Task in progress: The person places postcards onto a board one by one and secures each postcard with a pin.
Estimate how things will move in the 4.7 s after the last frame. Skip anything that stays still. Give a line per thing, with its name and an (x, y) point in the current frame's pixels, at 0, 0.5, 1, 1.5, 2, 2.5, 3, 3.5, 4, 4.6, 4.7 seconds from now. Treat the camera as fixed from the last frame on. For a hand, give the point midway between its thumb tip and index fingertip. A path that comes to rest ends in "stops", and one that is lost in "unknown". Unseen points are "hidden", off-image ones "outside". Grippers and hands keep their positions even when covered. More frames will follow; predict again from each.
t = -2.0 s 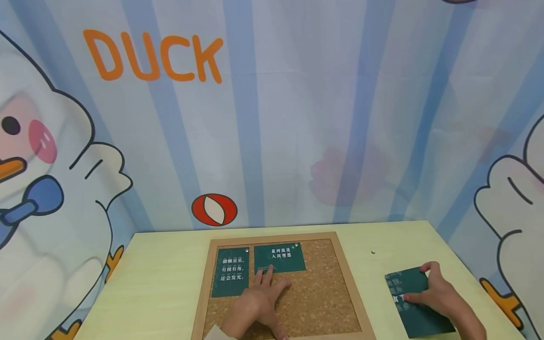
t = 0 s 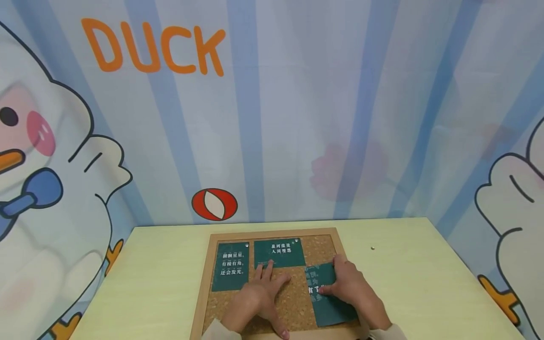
left hand: (289, 290) (290, 289) (298, 298) (296, 295) (293, 292) (294, 292) (302, 299) (314, 309) stops
right hand: (320, 269) (319, 270) (319, 270) (319, 270) (319, 269) (319, 270) (319, 270) (320, 269) (339, 256) (365, 242) (364, 242)

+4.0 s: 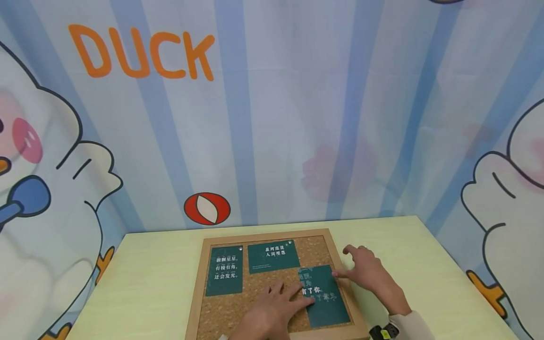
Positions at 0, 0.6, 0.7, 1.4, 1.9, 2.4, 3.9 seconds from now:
small metal pin: (365, 247) (365, 247) (365, 247) (340, 258) (329, 268) stops
right hand: (332, 256) (358, 241) (356, 242) (334, 253) (325, 262) stops

